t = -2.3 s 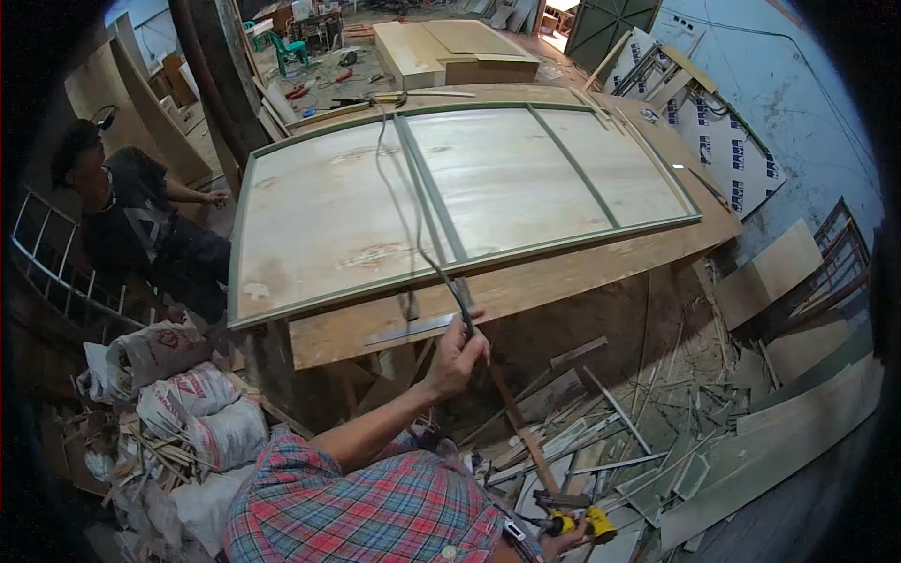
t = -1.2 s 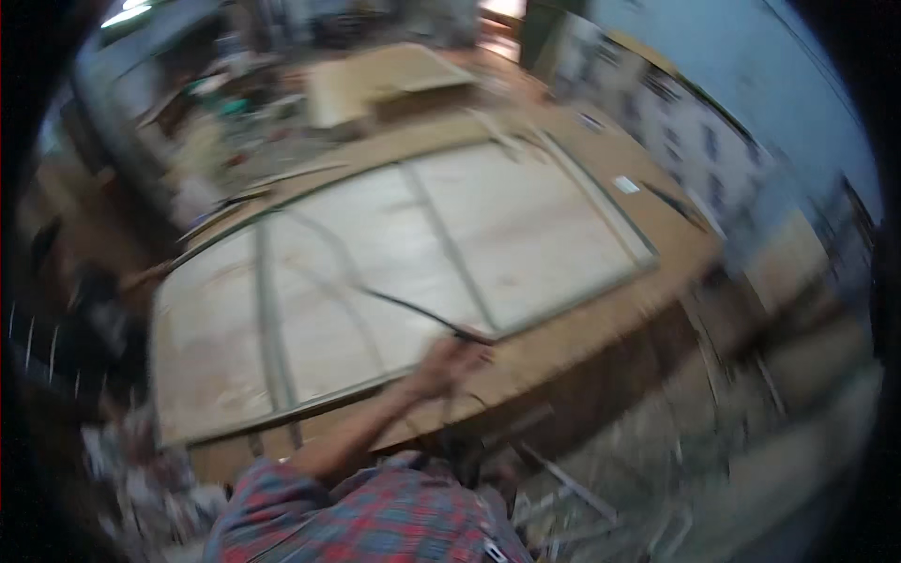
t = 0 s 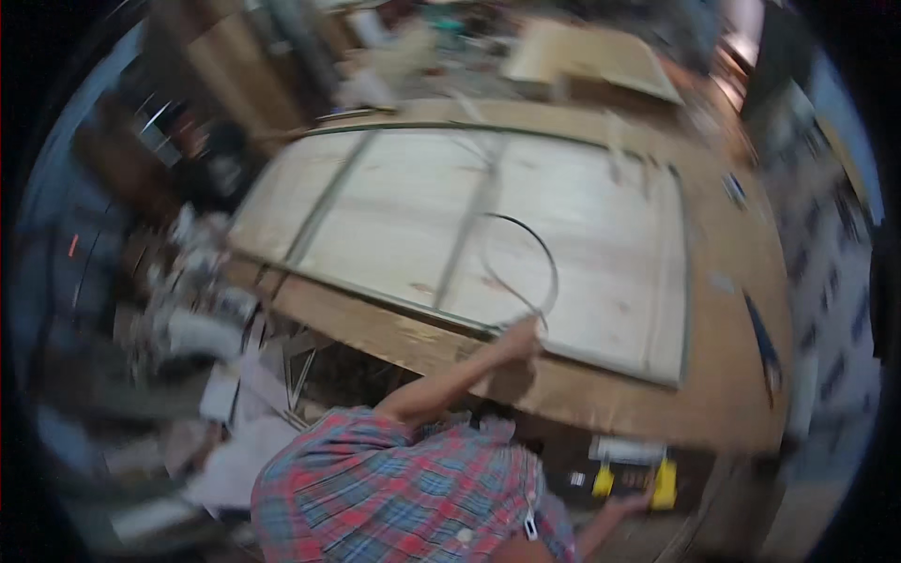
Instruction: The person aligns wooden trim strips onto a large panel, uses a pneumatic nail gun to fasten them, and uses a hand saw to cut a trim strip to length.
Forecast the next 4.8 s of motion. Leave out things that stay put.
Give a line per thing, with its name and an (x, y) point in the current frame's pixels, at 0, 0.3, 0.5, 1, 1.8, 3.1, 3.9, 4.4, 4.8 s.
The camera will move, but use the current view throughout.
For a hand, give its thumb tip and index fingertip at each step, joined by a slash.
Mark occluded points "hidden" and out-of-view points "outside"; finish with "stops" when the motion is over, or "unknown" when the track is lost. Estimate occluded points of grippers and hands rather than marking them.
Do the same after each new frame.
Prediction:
yellow pneumatic nail gun: (636, 474) (612, 452) (615, 441) (635, 433) (638, 434) (640, 441) (642, 441) (639, 440) (637, 434)
black air hose: (546, 253) (523, 251) stops
left hand: (540, 342)/(537, 313) (585, 338)/(597, 318) (639, 371)/(657, 352) (662, 389)/(683, 374) (663, 382)/(677, 376) (660, 381)/(671, 379) stops
right hand: (652, 477)/(650, 462) (632, 455)/(632, 440) (630, 447)/(630, 432) (645, 436)/(641, 419) (645, 439)/(641, 418) (647, 449)/(634, 426) (647, 447)/(641, 424) (644, 444)/(640, 422) (642, 438)/(640, 419)

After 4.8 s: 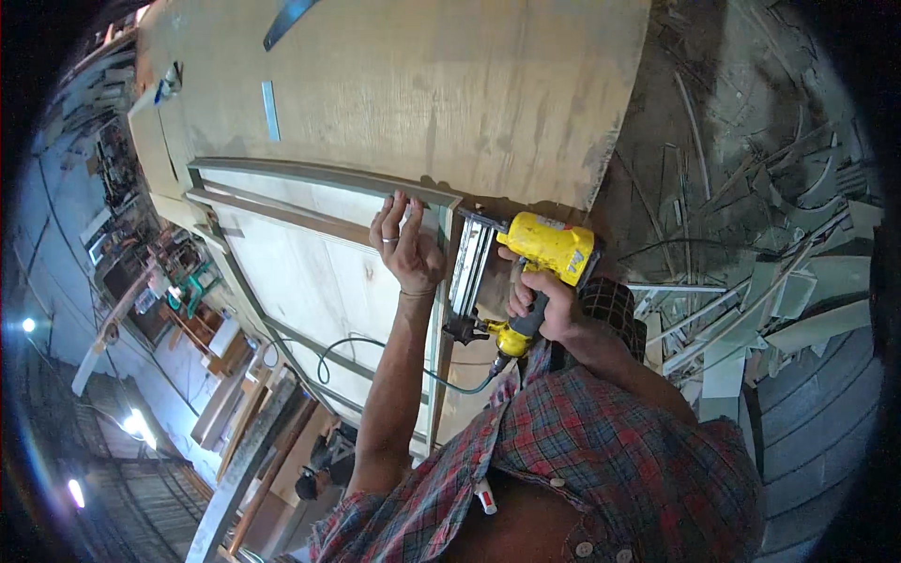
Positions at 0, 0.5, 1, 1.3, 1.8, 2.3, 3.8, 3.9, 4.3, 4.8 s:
yellow pneumatic nail gun: (521, 272) (519, 274) (523, 276) (514, 271) (519, 256) (526, 233) (494, 60) stops
long pale wooden trim strip: (284, 215) (284, 215) (284, 215) (284, 215) (284, 215) (273, 236) (280, 180) stops
left hand: (419, 228)/(419, 195) (417, 230)/(416, 197) (418, 232)/(417, 198) (423, 238)/(417, 200) (427, 214)/(393, 184) (223, 283)/(215, 278) (374, 188)/(359, 198) (374, 185)/(360, 195) (369, 166)/(353, 180) (366, 172)/(355, 182)
right hand: (526, 271)/(498, 251) (523, 272)/(497, 251) (527, 276)/(499, 256) (516, 276)/(499, 264) (526, 225)/(497, 217) (526, 200)/(520, 211) (476, 8)/(482, 27) (473, 8)/(479, 26) (470, 6)/(479, 27) (476, 7)/(487, 30)

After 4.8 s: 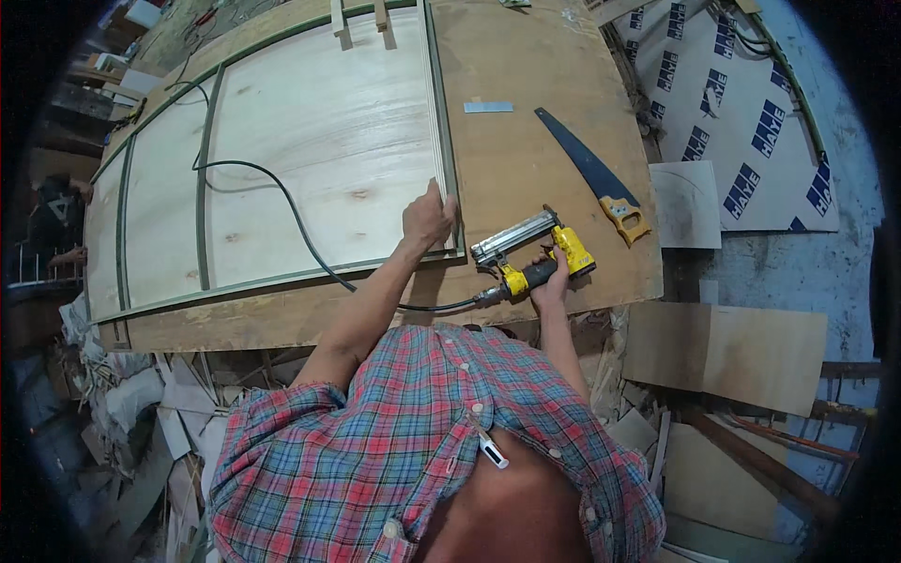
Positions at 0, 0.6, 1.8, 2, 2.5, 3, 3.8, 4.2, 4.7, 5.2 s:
left hand: (452, 195)/(433, 181) (443, 198)/(426, 182) (443, 185)/(442, 179) (452, 187)/(452, 183) (453, 198)/(453, 198) (460, 192)/(445, 187) (448, 183)/(438, 196) (447, 184)/(435, 195) (455, 223)/(441, 231) (457, 221)/(443, 226)
right hand: (558, 244)/(546, 250) (558, 246)/(545, 254) (559, 246)/(546, 246) (558, 245)/(547, 245) (559, 247)/(548, 247) (560, 246)/(548, 248) (529, 288)/(537, 296) (451, 241)/(460, 207) (459, 245)/(458, 225) (457, 242)/(457, 222)

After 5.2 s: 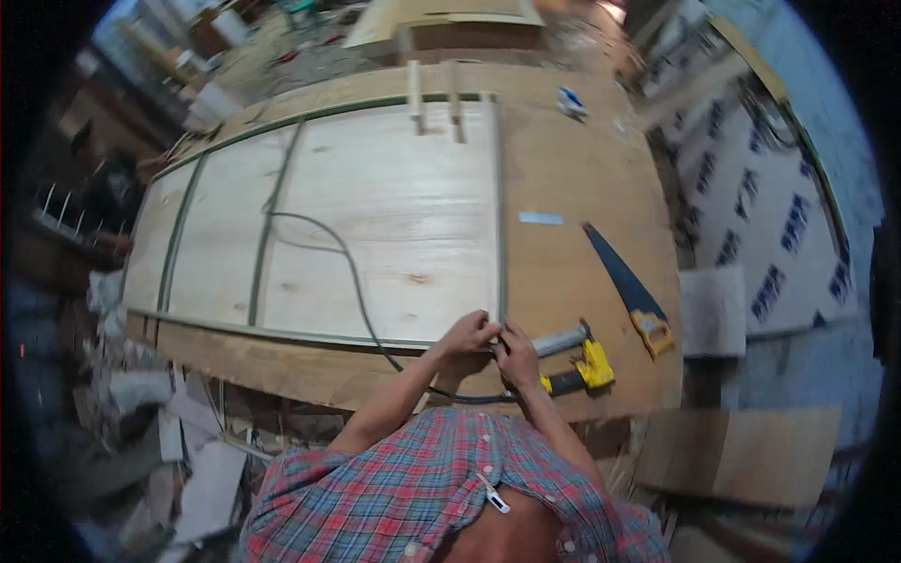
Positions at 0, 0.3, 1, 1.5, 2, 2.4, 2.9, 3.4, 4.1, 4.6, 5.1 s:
long pale wooden trim strip: (497, 218) (494, 208) (501, 223) (501, 216) (499, 212) (493, 206) (497, 199) (496, 210) (499, 218) stops
short pale wooden strip: (415, 89) (415, 89) (415, 89) (415, 89) (415, 89) (415, 89) (415, 89) (415, 87) (488, 254) stops
left hand: (500, 323)/(486, 326) (503, 328)/(490, 325) (507, 321)/(484, 327) (509, 275)/(489, 244) (490, 217)/(472, 205) (499, 147)/(484, 136) (500, 148)/(483, 133) (417, 120)/(412, 115) (489, 324)/(483, 302) (487, 329)/(482, 325) (494, 332)/(480, 328)
right hand: (496, 342)/(499, 324) (496, 341)/(499, 323) (503, 342)/(511, 327) (494, 334)/(503, 315) (498, 298)/(509, 282) (492, 291)/(504, 276) (491, 293)/(504, 280) (493, 294)/(505, 281) (504, 282)/(508, 271) (499, 295)/(507, 279) (484, 308)/(508, 296)

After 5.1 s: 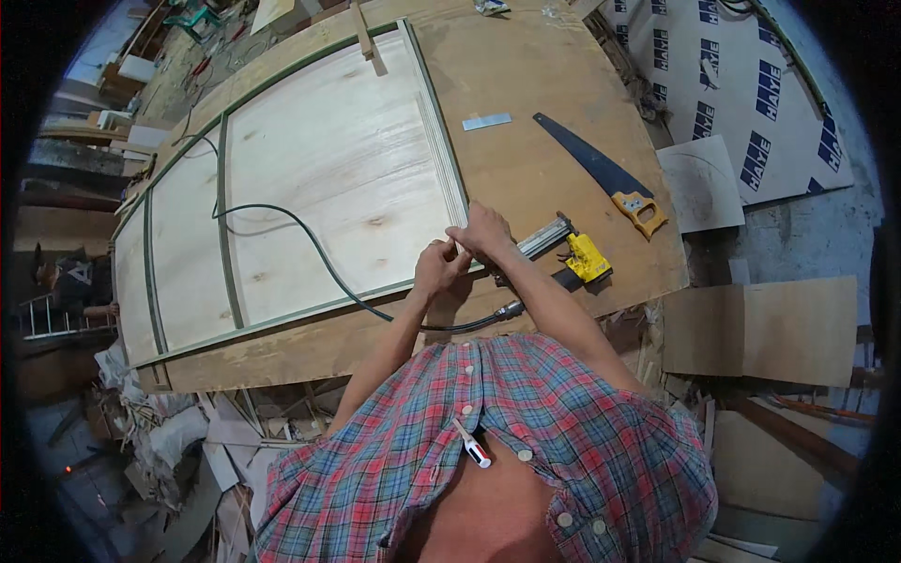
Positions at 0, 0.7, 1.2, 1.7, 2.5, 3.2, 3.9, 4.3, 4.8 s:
short pale wooden strip: (442, 176) (436, 168) (439, 184) (440, 185) (439, 187) (439, 196) stops
left hand: (469, 251)/(455, 251) (469, 252)/(455, 249) (461, 273)/(454, 266) (429, 112)/(413, 108) (443, 120)/(421, 133) (443, 122)/(420, 129) (453, 161)/(420, 162) (453, 157)/(425, 161) (460, 152)/(436, 157)
right hand: (451, 229)/(474, 210) (454, 228)/(478, 205) (454, 249)/(478, 227) (455, 254)/(476, 235) (454, 255)/(474, 238) (447, 180)/(463, 188) (454, 178)/(457, 178) (455, 181)/(459, 179) (559, 296)/(566, 288)

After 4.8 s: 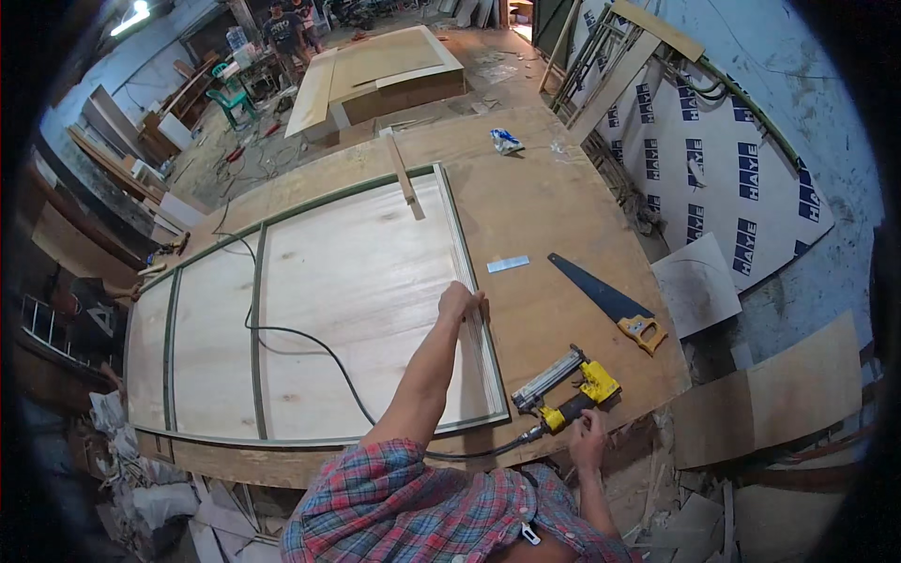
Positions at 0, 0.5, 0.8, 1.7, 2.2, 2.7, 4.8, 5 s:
yellow pneumatic nail gun: (567, 390) (566, 387) (564, 390) (564, 389) (567, 389) (567, 387) (545, 403) (545, 403)
short pale wooden strip: (470, 331) (463, 314) (469, 323) (461, 319) (458, 324) (459, 324) (464, 312) (460, 315)
short brown strip with a white face: (400, 167) (400, 167) (400, 167) (400, 167) (400, 167) (400, 167) (456, 229) (455, 226)
left hand: (484, 292)/(462, 296) (482, 331)/(457, 322) (479, 348)/(458, 338) (469, 346)/(457, 349) (478, 367)/(447, 337) (482, 361)/(454, 337) (489, 357)/(473, 339) (486, 357)/(471, 339)
right hand: (574, 417)/(579, 409) (579, 405)/(589, 390) (590, 408)/(588, 391) (589, 403)/(587, 387) (588, 397)/(588, 381) (590, 396)/(589, 375) (482, 257)/(474, 268) (477, 262)/(474, 264)

